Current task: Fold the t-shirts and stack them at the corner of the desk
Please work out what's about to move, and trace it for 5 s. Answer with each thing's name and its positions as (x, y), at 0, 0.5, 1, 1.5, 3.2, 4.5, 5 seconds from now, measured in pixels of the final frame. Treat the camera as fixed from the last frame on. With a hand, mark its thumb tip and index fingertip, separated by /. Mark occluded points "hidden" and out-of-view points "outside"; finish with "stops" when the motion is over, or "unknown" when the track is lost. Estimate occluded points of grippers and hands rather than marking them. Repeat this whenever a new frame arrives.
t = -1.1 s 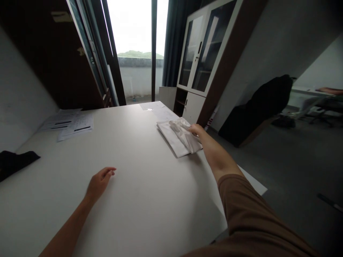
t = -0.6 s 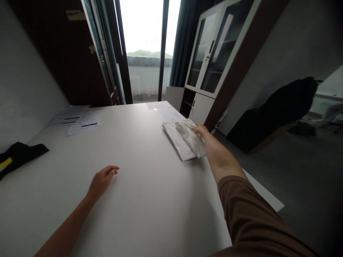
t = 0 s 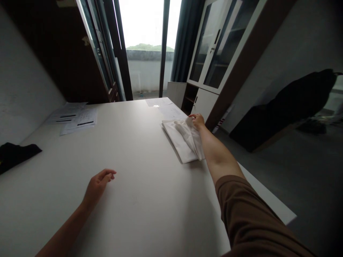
black t-shirt with yellow and white print: (11, 157) (11, 157) (11, 157) (11, 157) (11, 157) (11, 157) outside
left hand: (111, 173)/(115, 173) (112, 173)/(115, 173) (114, 175)/(118, 175) (114, 175)/(118, 175) (116, 177)/(120, 177) (22, 194)/(23, 187) outside
right hand: (194, 120)/(190, 117) (175, 130)/(182, 127) (176, 123)/(179, 124) (174, 124)/(174, 125) (192, 133)/(194, 130) unknown

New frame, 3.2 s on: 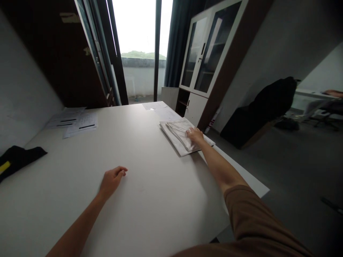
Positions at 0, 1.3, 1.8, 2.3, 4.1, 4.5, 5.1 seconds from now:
black t-shirt with yellow and white print: (11, 162) (11, 162) outside hidden (117, 192) (118, 191) (118, 194)
left hand: (124, 170)/(127, 171) (38, 189)/(38, 183) outside unknown

